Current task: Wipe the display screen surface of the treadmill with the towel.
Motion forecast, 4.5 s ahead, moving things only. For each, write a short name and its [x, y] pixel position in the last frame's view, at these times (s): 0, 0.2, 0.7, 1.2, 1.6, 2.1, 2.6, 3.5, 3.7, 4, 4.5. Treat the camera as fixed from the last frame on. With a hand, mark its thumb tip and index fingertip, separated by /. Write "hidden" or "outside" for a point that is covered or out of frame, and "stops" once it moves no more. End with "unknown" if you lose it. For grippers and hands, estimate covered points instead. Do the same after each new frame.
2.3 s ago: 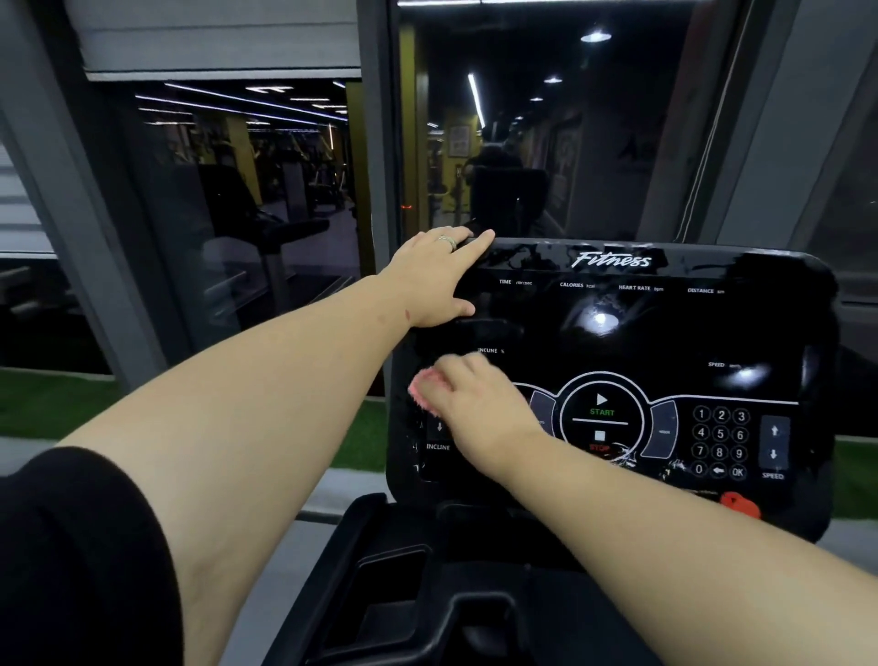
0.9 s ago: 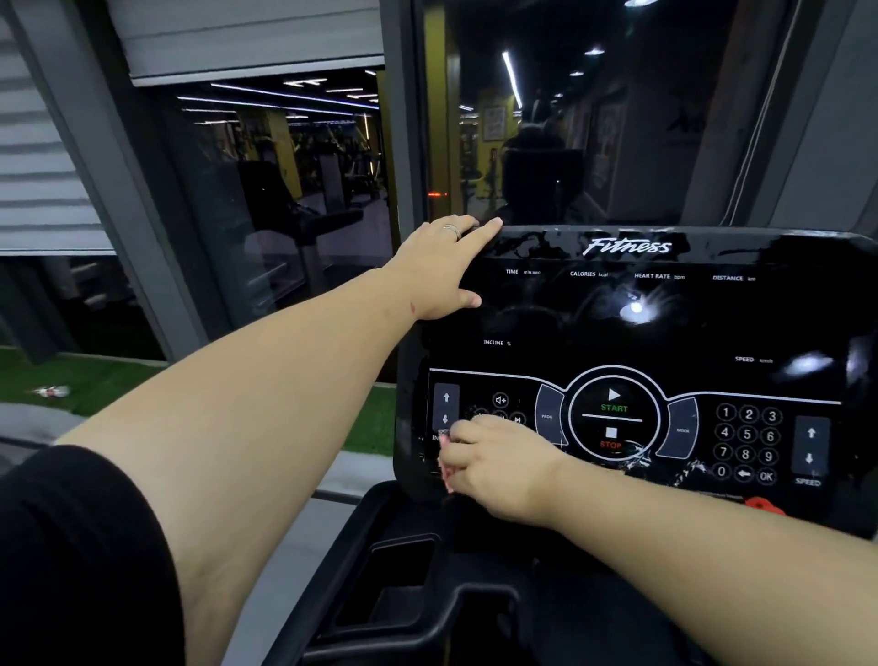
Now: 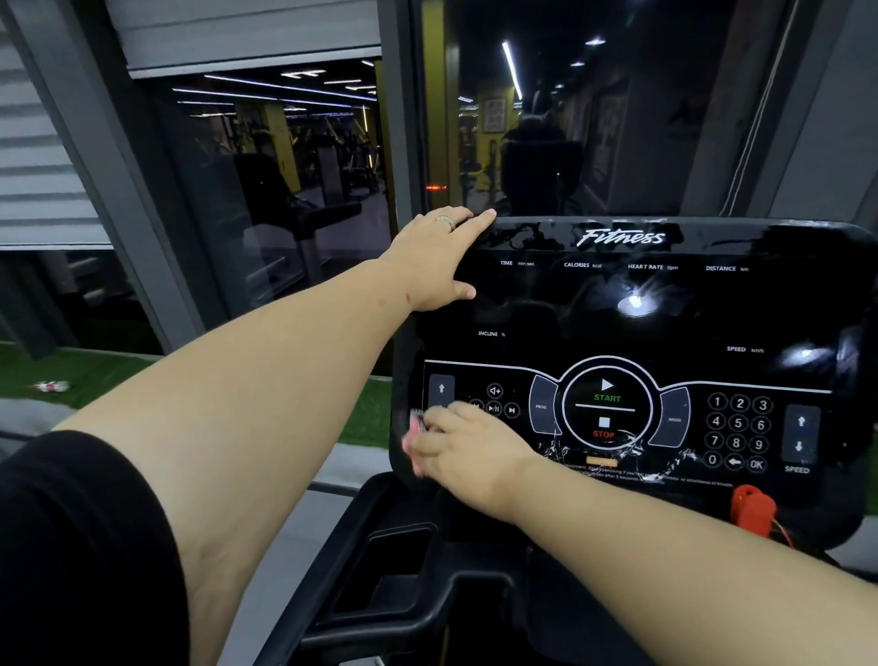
pink towel: [417, 441] [437, 408] [487, 394] [446, 453] [438, 450] [425, 455] [496, 368] [502, 465] [541, 466] [517, 469] [543, 464]
left hand: [473, 290]/[486, 207] [473, 292]/[486, 207] [474, 291]/[487, 206] [475, 290]/[487, 205] [474, 291]/[486, 206] [474, 291]/[487, 206] [474, 291]/[486, 207] [473, 289]/[486, 206] [470, 286]/[487, 208] [483, 301]/[494, 234] [492, 348]/[493, 247]
right hand: [432, 464]/[422, 457] [454, 446]/[454, 442] [492, 407]/[486, 411] [467, 493]/[452, 465] [448, 497]/[453, 473] [423, 504]/[431, 475] [516, 402]/[499, 375] [508, 467]/[501, 465] [547, 469]/[540, 467] [542, 495]/[519, 474] [555, 479]/[552, 481]

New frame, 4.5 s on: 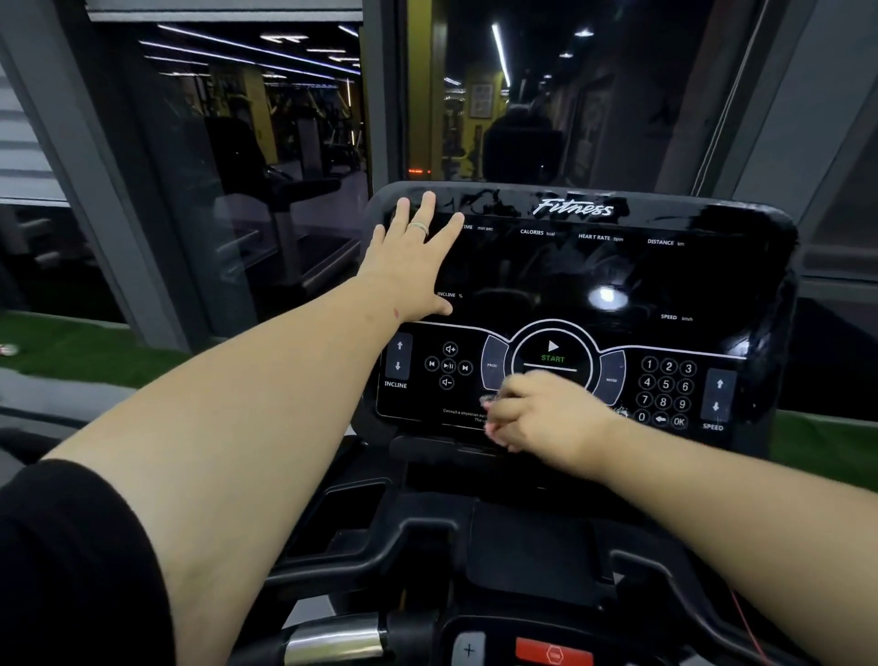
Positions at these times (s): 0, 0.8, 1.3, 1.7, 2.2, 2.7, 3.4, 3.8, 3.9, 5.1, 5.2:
pink towel: [491, 419] [469, 421] [442, 422] [454, 423] [460, 425] [449, 424] [519, 398] [468, 397] [490, 420] [523, 394] [570, 350]
right hand: [501, 431]/[498, 435] [483, 429]/[471, 424] [467, 429]/[447, 416] [485, 440]/[482, 438] [489, 441]/[491, 440] [479, 443]/[475, 439] [545, 406]/[544, 399] [497, 422]/[486, 410] [501, 438]/[505, 436] [544, 416]/[532, 400] [590, 366]/[577, 351]

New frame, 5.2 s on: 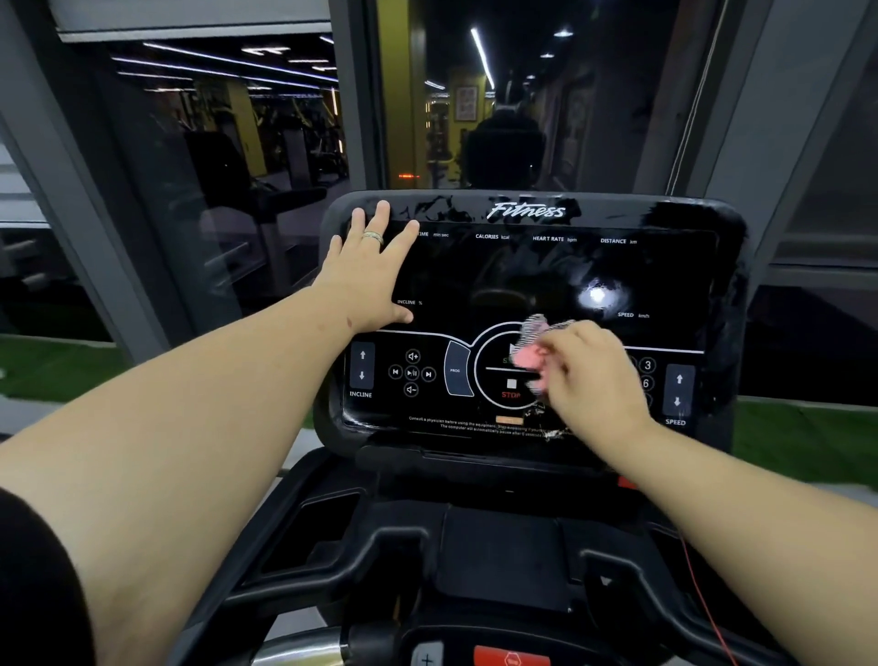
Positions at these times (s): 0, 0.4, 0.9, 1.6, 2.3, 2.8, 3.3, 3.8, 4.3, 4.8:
pink towel: [531, 352] [546, 367] [520, 386] [499, 365] [484, 382] [520, 410] [568, 338] [623, 303] [595, 337] [560, 314]
right hand: [551, 367]/[538, 353] [567, 379]/[558, 362] [541, 405]/[531, 385] [516, 393]/[505, 366] [499, 399]/[487, 409] [526, 435]/[517, 445] [583, 349]/[566, 355] [652, 334]/[625, 313] [651, 333]/[621, 318] [582, 322]/[558, 322]

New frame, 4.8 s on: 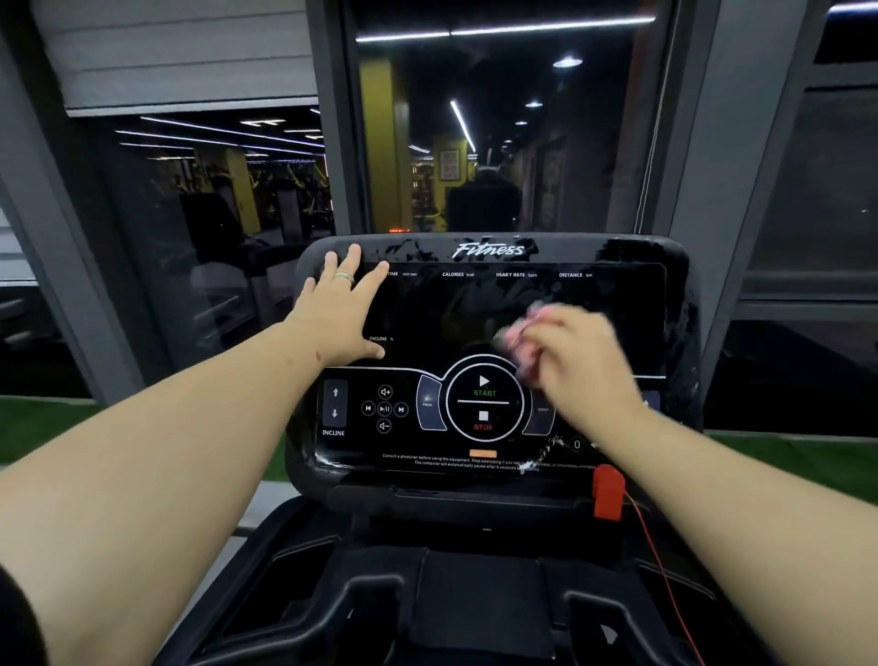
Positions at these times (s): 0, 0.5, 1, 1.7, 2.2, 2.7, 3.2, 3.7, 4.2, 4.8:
pink towel: [524, 343] [569, 309] [550, 330] [480, 422] [489, 421] [523, 377] [587, 379] [538, 433] [513, 449] [538, 446]
left hand: [385, 353]/[381, 260] [384, 352]/[380, 259] [384, 352]/[380, 258] [383, 352]/[381, 259] [382, 352]/[380, 259] [383, 347]/[403, 259] [437, 369]/[450, 288] stops
right hand: [545, 350]/[523, 351] [572, 323]/[562, 324] [559, 346]/[543, 334] [484, 468]/[487, 468] [497, 461]/[504, 457] [537, 383]/[525, 392] [595, 384]/[590, 386] [545, 445]/[535, 440] [521, 482]/[512, 472] [557, 470]/[545, 469]

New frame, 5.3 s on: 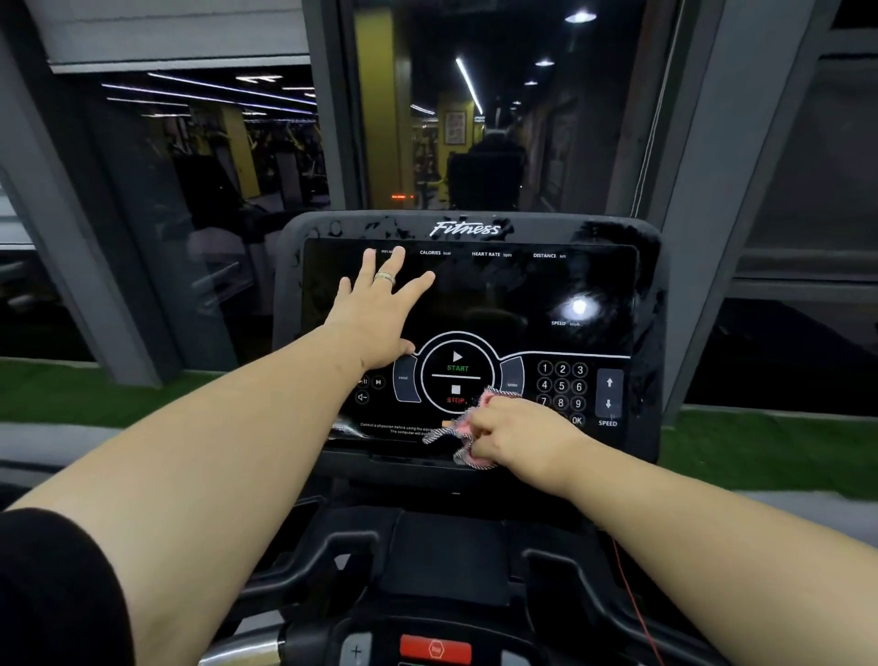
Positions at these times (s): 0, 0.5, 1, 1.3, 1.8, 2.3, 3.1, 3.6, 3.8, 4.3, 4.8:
pink towel: [472, 428] [462, 405] [510, 348] [521, 331] [534, 319] [464, 372] [469, 319] [474, 315] [522, 353] [556, 304] [583, 283]
right hand: [500, 463]/[485, 457] [476, 432]/[467, 421] [538, 349]/[523, 345] [531, 357]/[539, 337] [545, 321]/[532, 307] [487, 414]/[474, 405] [489, 369]/[449, 337] [479, 362]/[453, 325] [534, 383]/[531, 386] [580, 344]/[550, 321] [600, 317]/[577, 297]

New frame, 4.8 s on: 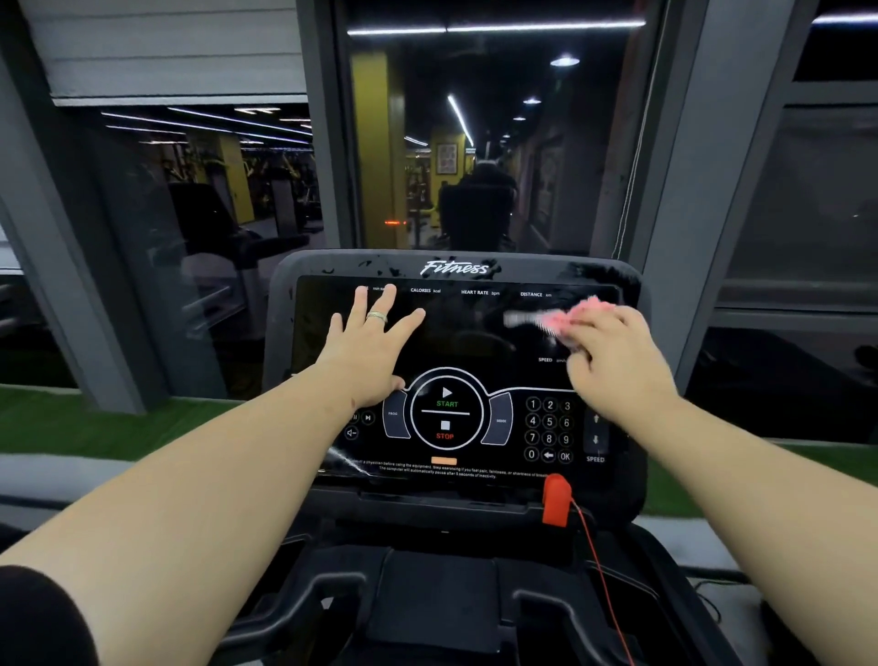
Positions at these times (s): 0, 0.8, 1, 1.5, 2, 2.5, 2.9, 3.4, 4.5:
pink towel: [569, 321] [606, 360] [556, 421] [496, 437] [498, 462] [572, 448] [596, 455] [603, 444] [603, 413]
left hand: [401, 380]/[416, 305] [469, 394]/[491, 316] [469, 394]/[491, 316] [468, 394]/[492, 316] [466, 395]/[491, 318] [465, 394]/[491, 317] [455, 384]/[496, 311] [512, 390]/[527, 313] [506, 364]/[511, 290]
right hand: [586, 355]/[564, 334] [634, 397]/[596, 370] [576, 453]/[544, 435] [519, 450]/[495, 444] [528, 494]/[500, 485] [594, 470]/[567, 454] [628, 465]/[591, 453] [633, 454]/[598, 440] [637, 429]/[604, 415]

